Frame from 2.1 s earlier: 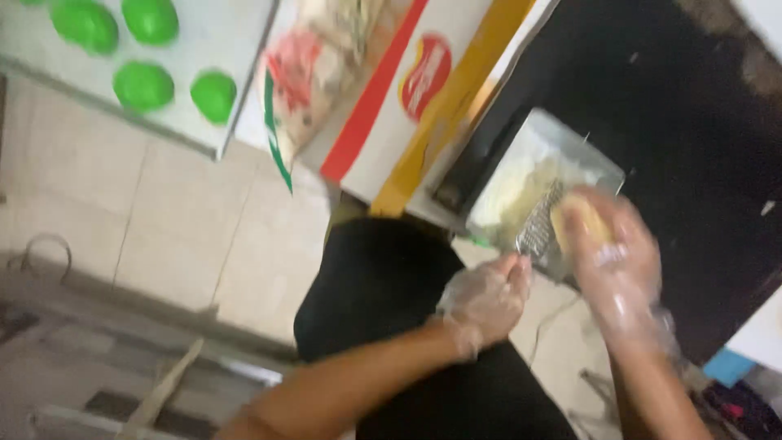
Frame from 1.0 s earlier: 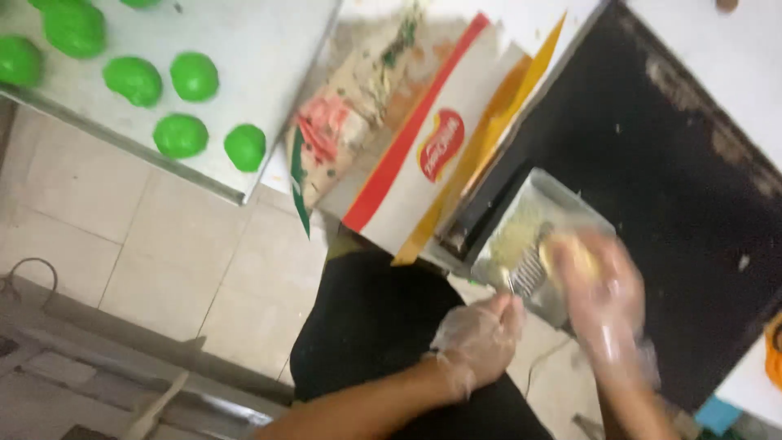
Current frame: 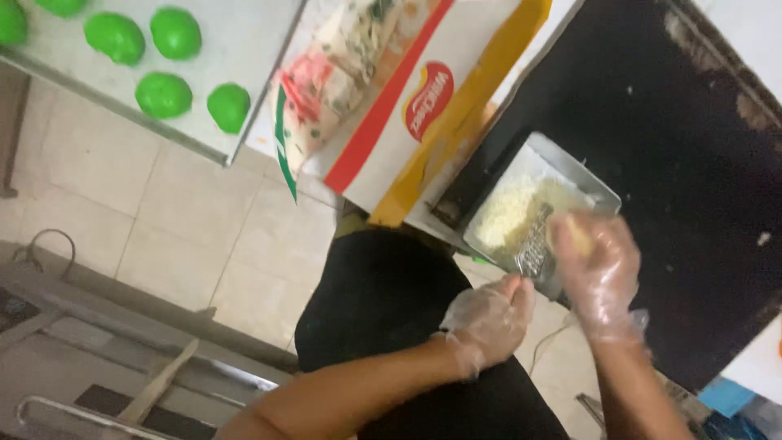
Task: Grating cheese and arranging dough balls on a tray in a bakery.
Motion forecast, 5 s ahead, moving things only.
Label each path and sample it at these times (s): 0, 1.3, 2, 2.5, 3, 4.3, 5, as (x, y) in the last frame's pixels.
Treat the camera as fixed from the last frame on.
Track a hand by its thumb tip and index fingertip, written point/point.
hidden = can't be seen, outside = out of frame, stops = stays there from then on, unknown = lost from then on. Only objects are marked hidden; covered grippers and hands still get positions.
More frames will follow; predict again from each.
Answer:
pale yellow cheese block: (571, 236) hidden hidden hidden hidden (641, 299) (626, 272)
small metal hand grater: (534, 244) (556, 238) (563, 231) (533, 254) (571, 259) (560, 240) (537, 223)
left hand: (527, 302)/(522, 306) (535, 312)/(533, 309) (536, 280)/(528, 298) (526, 277)/(516, 301) (550, 297)/(540, 316) (520, 281)/(519, 293) (512, 258)/(512, 285)
right hand: (563, 234)/(571, 227) (554, 258)/(561, 263) (568, 260)/(571, 279) (548, 212)/(566, 250) (605, 221)/(606, 250) (680, 275)/(666, 277) (623, 290)/(630, 253)

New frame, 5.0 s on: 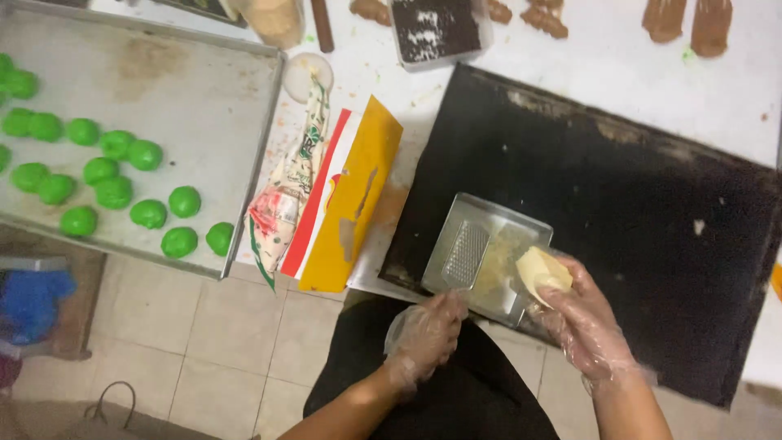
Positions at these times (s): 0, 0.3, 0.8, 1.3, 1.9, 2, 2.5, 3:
pale yellow cheese block: (541, 274) (562, 260) (563, 260) (509, 280) (510, 282) (523, 278) (519, 270) (490, 281)
small metal hand grater: (464, 254) (476, 248) (471, 246) (493, 242) (483, 253) (485, 255) (487, 265) (488, 258)
left hand: (453, 288)/(461, 313) (469, 286)/(476, 314) (460, 278)/(466, 315) (474, 269)/(474, 308) (468, 278)/(468, 315) (473, 285)/(473, 317) (474, 300)/(482, 317) (479, 293)/(483, 307)
right hand: (538, 289)/(543, 258) (580, 258)/(561, 236) (566, 263)/(563, 236) (511, 273)/(519, 227) (509, 295)/(508, 275) (523, 282)/(520, 263) (502, 260)/(508, 261) (485, 262)/(491, 262)

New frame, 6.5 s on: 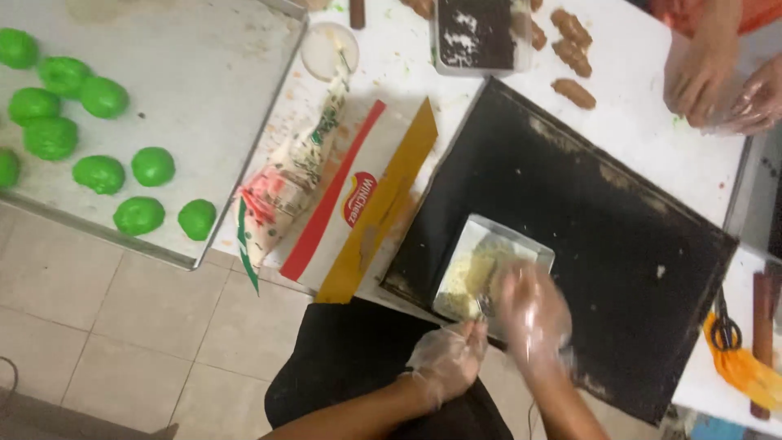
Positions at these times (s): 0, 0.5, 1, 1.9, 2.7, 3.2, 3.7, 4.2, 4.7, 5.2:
pale yellow cheese block: hidden hidden hidden hidden (516, 296) (510, 307) (511, 306) (511, 304) (512, 302) (516, 312)
small metal hand grater: (491, 284) (480, 280) (499, 278) (500, 287) (509, 312) (502, 298) (485, 290) (510, 293) (484, 281) (494, 286)
left hand: (484, 324)/(475, 341) (469, 319)/(462, 324) (491, 325)/(487, 349) (507, 347)/(508, 364) (505, 344)/(504, 364) (502, 344)/(501, 353) (484, 338)/(481, 353) (482, 339)/(483, 345) (464, 326)/(471, 352) (475, 336)/(475, 339)
right hand: (511, 276)/(516, 272) (505, 255)/(503, 273) (508, 283)/(508, 306) (509, 264)/(533, 259) (531, 288)/(516, 301) (534, 292)/(536, 303) (515, 263)/(517, 274) (541, 257)/(547, 261) (527, 300)/(532, 281) (519, 315)/(526, 295)

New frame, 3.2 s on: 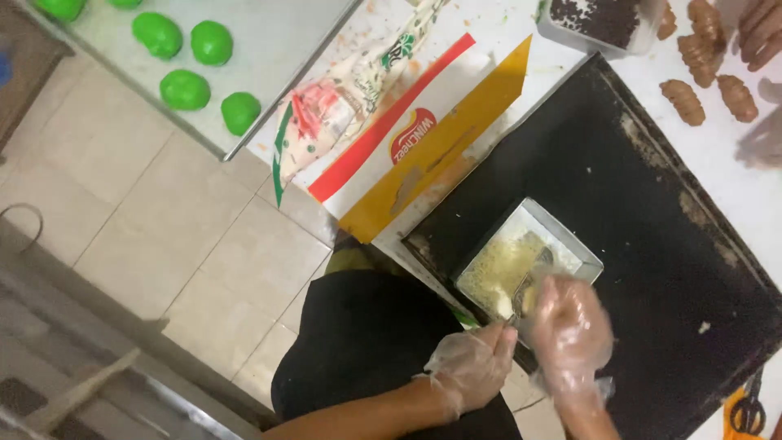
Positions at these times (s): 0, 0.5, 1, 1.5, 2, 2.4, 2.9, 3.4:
pale yellow cheese block: (533, 299) (535, 298) (538, 296) (541, 293) (542, 304) (536, 302) (541, 296) (551, 271)
small metal hand grater: (528, 287) (511, 275) (542, 283) (518, 263) (526, 271) (521, 283) (522, 285) (515, 280)
left hand: (514, 333)/(507, 342) (496, 321)/(486, 336) (497, 319)/(493, 328) (482, 301)/(479, 330) (490, 315)/(487, 319) (492, 331)/(488, 339) (495, 325)/(487, 342) (485, 323)/(475, 343)
right hand: (566, 292)/(563, 304) (556, 255)/(553, 268) (592, 254)/(592, 264) (560, 296)/(570, 279) (545, 308)/(559, 290) (525, 299)/(542, 284) (546, 292)/(550, 283) (562, 269)/(556, 268)

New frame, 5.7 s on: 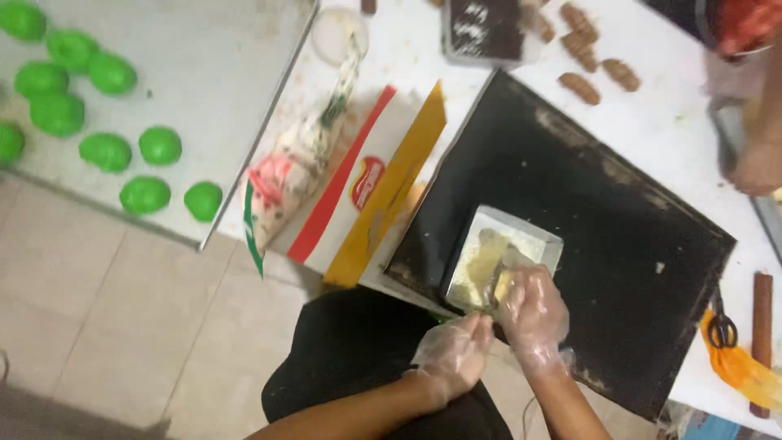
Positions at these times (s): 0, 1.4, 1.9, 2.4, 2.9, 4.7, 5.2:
pale yellow cheese block: (506, 286) (558, 309) (549, 288) (542, 300) (536, 290) (531, 248) (554, 280)
small metal hand grater: (500, 275) (518, 276) (499, 259) (510, 256) (504, 261) (504, 264) (502, 270)
left hand: (487, 320)/(482, 334) (507, 315)/(507, 351) (483, 299)/(485, 330) (482, 283)/(470, 320) (475, 290)/(466, 322) (491, 310)/(487, 332) (486, 301)/(478, 331)
right hand: (532, 275)/(513, 276) (553, 318)/(544, 299) (549, 300)/(549, 264) (544, 308)/(542, 281) (537, 286)/(546, 273) (527, 249)/(533, 258) (539, 258)/(535, 263)

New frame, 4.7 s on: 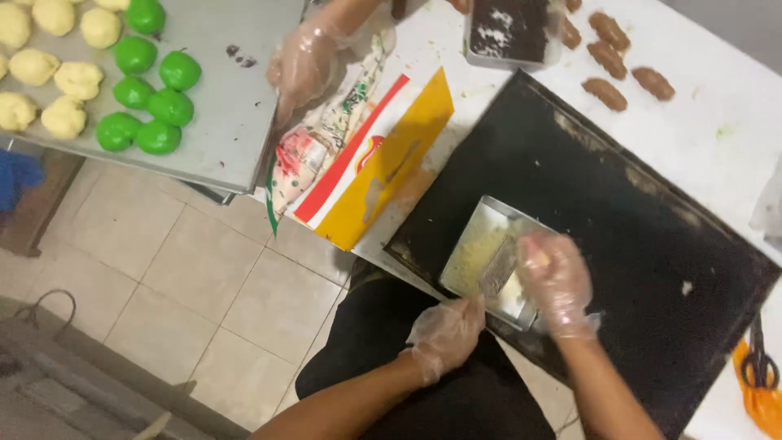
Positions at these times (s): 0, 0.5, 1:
pale yellow cheese block: (530, 254) (548, 285) (559, 272)
left hand: (479, 307)/(475, 331) (475, 298)/(468, 330) (472, 292)/(466, 326)
right hand: (526, 255)/(532, 265) (533, 261)/(531, 268) (576, 254)/(563, 255)

